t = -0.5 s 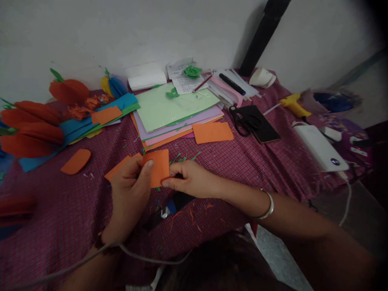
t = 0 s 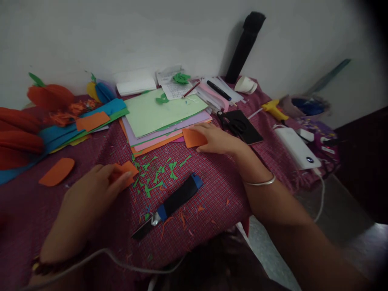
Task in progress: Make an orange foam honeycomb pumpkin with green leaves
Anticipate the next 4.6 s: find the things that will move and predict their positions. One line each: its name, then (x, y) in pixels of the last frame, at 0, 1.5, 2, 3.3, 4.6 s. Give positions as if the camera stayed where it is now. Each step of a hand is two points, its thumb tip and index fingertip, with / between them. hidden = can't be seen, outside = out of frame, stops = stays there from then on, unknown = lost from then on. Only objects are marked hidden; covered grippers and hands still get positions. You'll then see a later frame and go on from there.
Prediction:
orange foam piece 1: (126, 171) (103, 182) stops
orange foam piece 2: (195, 137) (139, 184) (151, 176) (151, 175) (156, 176)
left hand: (133, 174)/(128, 177) (143, 169)/(151, 167) (127, 163)/(155, 158) (151, 172)/(157, 164) (157, 179)/(151, 195)
right hand: (198, 150)/(188, 129) (159, 190)/(156, 194) (164, 171)/(174, 177) (166, 166)/(166, 161) (164, 158)/(170, 157)

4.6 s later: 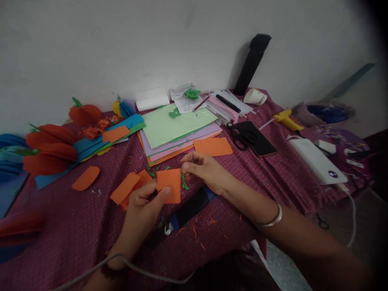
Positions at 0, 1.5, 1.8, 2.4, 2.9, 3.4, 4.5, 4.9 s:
orange foam piece 2: (169, 185) (126, 190) stops
orange foam piece 3: (215, 146) (215, 146) (208, 148) (158, 156) (135, 193) (139, 188) (158, 185) (160, 185)
left hand: (171, 189)/(165, 204) (124, 181)/(115, 177) (140, 178)/(139, 172) (150, 176)/(171, 191) (159, 183)/(160, 177) (159, 178)/(160, 175) (173, 189)/(174, 181) (176, 187)/(177, 178)
right hand: (178, 169)/(183, 168) (211, 158)/(203, 141) (211, 152)/(207, 149) (196, 161)/(193, 166) (177, 195)/(166, 199) (172, 192)/(172, 196) (178, 179)/(186, 183) (178, 178)/(186, 183)

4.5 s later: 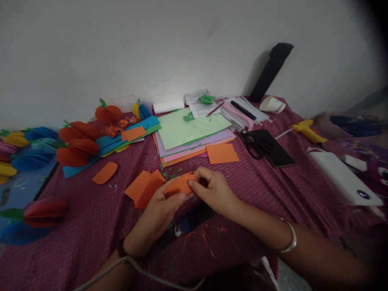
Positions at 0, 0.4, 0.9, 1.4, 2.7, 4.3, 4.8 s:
orange foam piece 3: (179, 186) (179, 186) (180, 187) (185, 198) (177, 189) (138, 182) (138, 182)
orange foam piece 4: (222, 153) (222, 153) (222, 153) (222, 153) (222, 153) (171, 192) (179, 189)
left hand: (188, 191)/(189, 183) (191, 189)/(192, 181) (184, 183)/(190, 180) (187, 197)/(179, 206) (179, 186)/(179, 195) (172, 180)/(181, 181) (165, 173)/(183, 177)
right hand: (191, 182)/(199, 187) (192, 181)/(199, 187) (192, 180)/(196, 180) (193, 189)/(192, 191) (181, 194)/(191, 198) (184, 204)/(183, 207) (191, 185)/(194, 190)

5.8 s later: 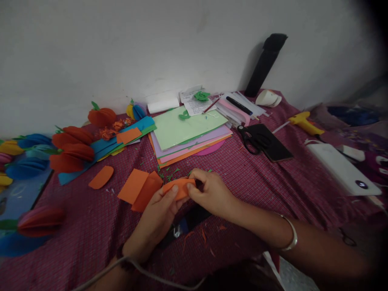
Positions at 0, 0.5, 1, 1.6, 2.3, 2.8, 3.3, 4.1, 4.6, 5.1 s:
orange foam piece 4: (178, 189) (176, 186) (180, 189) (187, 200) (180, 184) (180, 179) (180, 192) (184, 178) stops
left hand: (181, 185)/(184, 184) (174, 182)/(181, 180) (179, 188)/(184, 180) (185, 195)/(185, 204) (191, 196)/(188, 208) (184, 194)/(185, 200) (169, 191)/(165, 218) (146, 191)/(134, 167) (150, 196)/(152, 180) (147, 194)/(139, 182)
right hand: (191, 185)/(195, 190) (191, 179)/(196, 183) (186, 186)/(192, 188) (186, 191)/(192, 197) (187, 179)/(192, 185) (187, 177)/(192, 183) (183, 188)/(190, 193) (190, 177)/(195, 179) stops

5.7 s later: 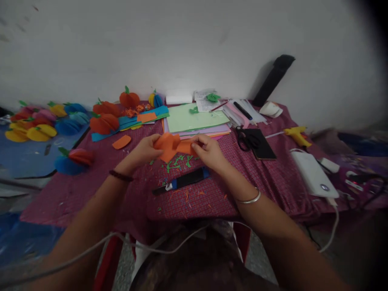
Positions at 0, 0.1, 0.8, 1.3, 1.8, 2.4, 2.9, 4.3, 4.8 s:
stack of folded orange foam pieces: (167, 146) (180, 148) (190, 144) (185, 146) (184, 144) (178, 141) (188, 144) (193, 146) (190, 157)
left hand: (163, 152)/(168, 145) (171, 151)/(179, 142) (186, 150)/(188, 136) (185, 149)/(186, 146) (181, 145)/(179, 141) (182, 142)/(181, 137) (185, 149)/(183, 141) (180, 148)/(185, 136) (187, 150)/(188, 150)
right hand: (194, 145)/(190, 145) (196, 145)/(192, 145) (196, 147)/(194, 130) (192, 142)/(191, 143) (211, 127)/(210, 126) (190, 146)/(185, 146) (197, 146)/(193, 142) (194, 144)/(195, 142) (189, 149)/(190, 145)

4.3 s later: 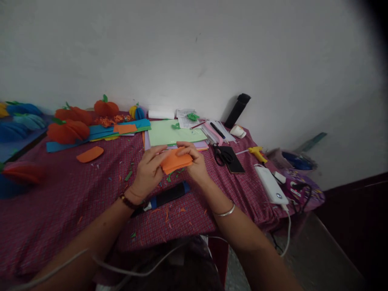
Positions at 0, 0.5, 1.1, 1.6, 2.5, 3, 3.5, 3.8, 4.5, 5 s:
stack of folded orange foam pieces: (176, 161) (173, 171) (162, 153) (163, 155) (164, 153) (173, 157) (173, 157) (172, 159) (171, 168) (156, 158)
left hand: (162, 162)/(168, 151) (169, 164)/(170, 164) (161, 154)/(162, 154) (166, 158)/(166, 156) (167, 163)/(167, 156) (166, 164)/(169, 161) (166, 164)/(169, 160) (168, 165)/(169, 156) (162, 156)/(182, 167) (152, 150)/(162, 152)
right hand: (177, 158)/(178, 157) (171, 163)/(173, 159) (173, 159)/(173, 166) (177, 157)/(179, 161) (187, 148)/(189, 149) (197, 144)/(197, 145) (183, 153)/(179, 153) (180, 155)/(175, 155) (174, 163)/(172, 155) (173, 159)/(174, 161)

